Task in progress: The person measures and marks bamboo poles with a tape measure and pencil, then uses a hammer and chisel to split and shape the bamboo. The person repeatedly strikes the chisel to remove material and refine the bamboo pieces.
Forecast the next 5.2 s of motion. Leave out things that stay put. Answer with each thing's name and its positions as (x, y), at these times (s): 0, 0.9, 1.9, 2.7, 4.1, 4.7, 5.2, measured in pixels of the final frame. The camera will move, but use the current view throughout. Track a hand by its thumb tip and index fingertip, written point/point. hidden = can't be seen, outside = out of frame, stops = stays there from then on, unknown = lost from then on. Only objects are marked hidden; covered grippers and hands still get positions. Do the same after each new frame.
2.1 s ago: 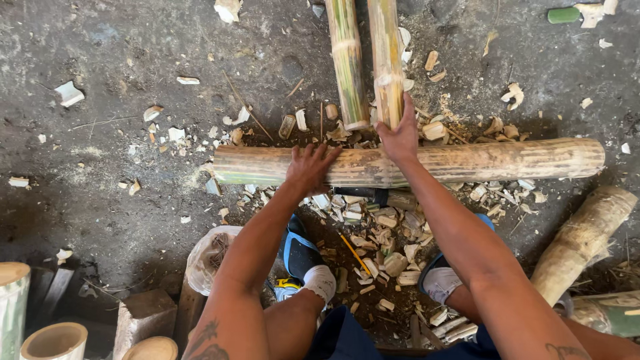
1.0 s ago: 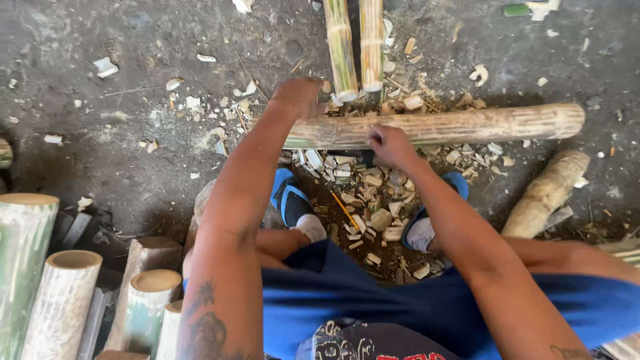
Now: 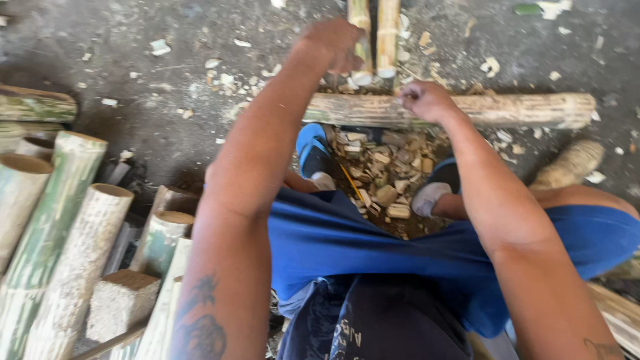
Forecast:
short yellowish bamboo tube: (387, 35) (387, 35) (387, 35) outside outside outside outside
left hand: (356, 66)/(355, 44) (335, 86)/(332, 69) (353, 94)/(350, 82) (299, 24)/(305, 36) outside outside outside
right hand: (398, 100)/(401, 97) (369, 97)/(371, 98) (371, 93)/(375, 91) (313, 5)/(318, 25) outside outside outside

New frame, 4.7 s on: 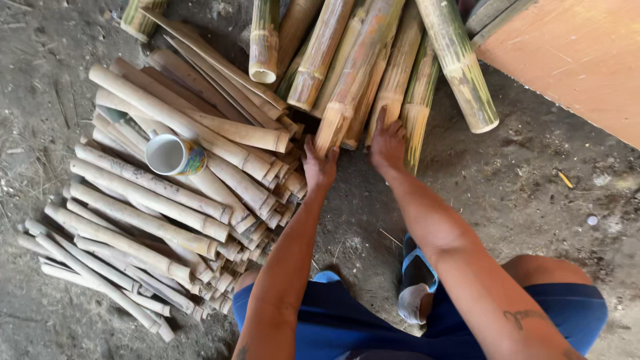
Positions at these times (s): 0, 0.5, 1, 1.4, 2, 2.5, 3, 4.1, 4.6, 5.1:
short orange-brown bamboo tube: (397, 70) (479, 121) hidden hidden outside outside outside outside stops
left hand: (336, 146)/(307, 132) (380, 170)/(371, 164) outside outside outside outside outside outside outside outside
right hand: (384, 136)/(390, 106) (429, 207)/(431, 187) outside outside outside outside outside outside outside outside

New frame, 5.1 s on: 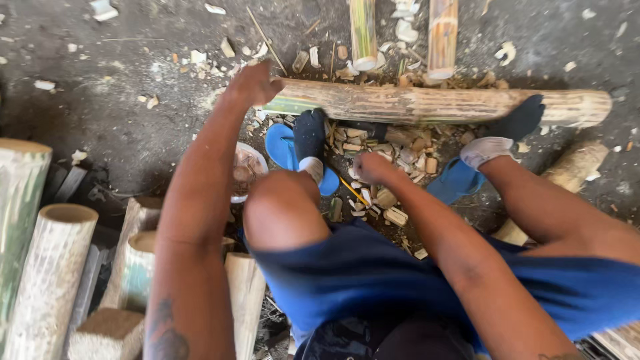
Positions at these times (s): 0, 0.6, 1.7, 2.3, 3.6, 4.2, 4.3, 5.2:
long thick bamboo pole: (425, 105) (433, 109) (438, 105) (437, 104) (457, 81) stops
short green-streaked bamboo tube: (363, 32) (363, 32) (363, 32) (363, 32) (371, 32) (371, 36) (387, 50) (390, 58)
yellow pencil: (353, 191) (359, 178) (399, 96) (402, 92) (400, 113) (386, 107) (383, 114) hidden
left hand: (281, 83)/(264, 61) (292, 109)/(274, 111) (350, 131)/(354, 86) (351, 131)/(355, 86) outside (400, 35)/outside (403, 55)/outside (400, 75)/(369, 6)
right hand: (359, 172)/(358, 172) (368, 189)/(359, 177) (383, 101)/(386, 101) (387, 92)/(387, 94) (368, 135)/(382, 82) (363, 125)/(373, 90) (364, 122)/(372, 93) (363, 111)/(366, 91)

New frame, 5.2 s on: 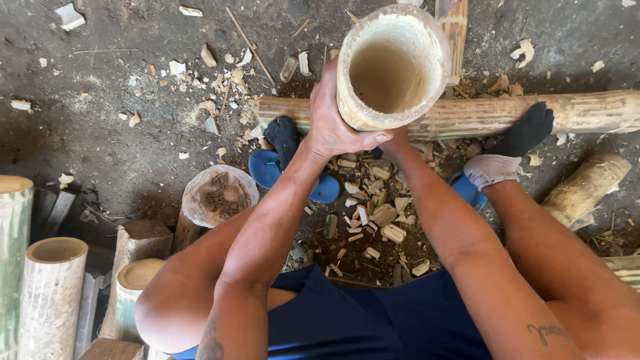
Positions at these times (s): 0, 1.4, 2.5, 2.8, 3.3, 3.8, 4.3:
short green-streaked bamboo tube: (385, 85) (383, 69) (399, 102) (398, 101) (414, 56) (407, 7) (366, 6)
yellow pencil: hidden (393, 144) hidden hidden hidden (319, 79) (330, 123)
left hand: (391, 130)/(354, 48) (391, 118)/(355, 42) (394, 146)/(365, 67) (395, 143)/(367, 64) (404, 119)/(367, 31) (407, 77)/outside (386, 18)/outside
right hand: (359, 128)/(363, 105) (376, 132)/(379, 118) (375, 143)/(378, 131) (376, 133)/(378, 120) (378, 82)/(378, 71) (342, 54)/(339, 50) (359, 79)/(355, 79)

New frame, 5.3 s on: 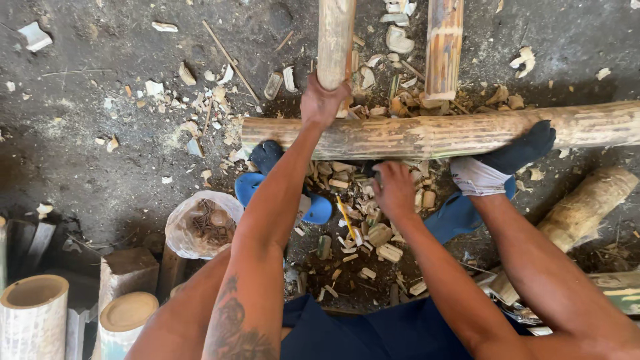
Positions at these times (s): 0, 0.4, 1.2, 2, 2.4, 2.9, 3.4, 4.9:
short green-streaked bamboo tube: (336, 40) (363, 29) stops
wooden-handled chisel: (374, 168) (381, 190) (585, 212) outside outside outside outside (289, 115)
wooden-handled claw hammer: hidden hidden hidden (493, 275) (463, 257) (470, 256) outside (405, 162)
left hand: (348, 85)/(317, 75) (367, 145)/(372, 122) (539, 201)/(566, 165) outside outside outside outside (307, 97)/(304, 89)
right hand: (369, 183)/(374, 169) (387, 201)/(397, 182) outside (507, 280)/(490, 282) (486, 266)/(467, 255) (504, 256)/(476, 241) outside (394, 169)/(396, 172)

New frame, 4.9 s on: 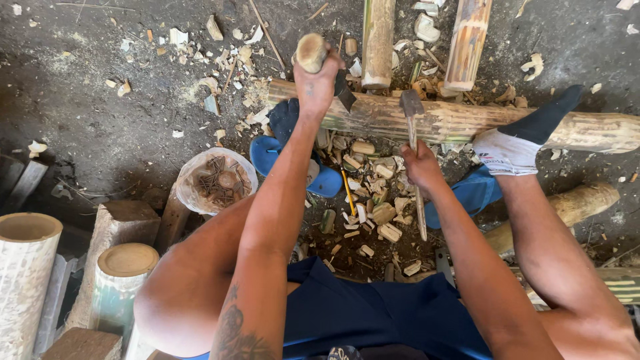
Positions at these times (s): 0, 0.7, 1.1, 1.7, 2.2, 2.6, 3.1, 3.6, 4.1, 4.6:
wooden-handled chisel: (322, 68) (336, 67) (320, 72) (301, 88) (310, 88) (314, 85) (314, 93) (312, 88) (315, 107) (320, 104)
wooden-handled claw hammer: (414, 140) (414, 102) outside (304, 83) (301, 85) (244, 45) outside (230, 38) (371, 82) (412, 130)
left hand: (336, 58)/(335, 49) (352, 62)/(346, 51) (341, 68)/(336, 61) (323, 75)/(316, 67) (329, 74)/(323, 68) (331, 78)/(328, 70) (334, 87)/(322, 74) (335, 85)/(331, 74) (328, 103)/(326, 96) (321, 87)/(317, 87)
right hand: (403, 146)/(404, 150) (407, 118)/(413, 109) (363, 51)/(371, 27) (328, 82)/(326, 58) (309, 73)/(308, 45) (240, 3)/outside (240, 20)/outside (306, 78)/(307, 62) (403, 128)/(402, 91) (405, 142)/(407, 149)

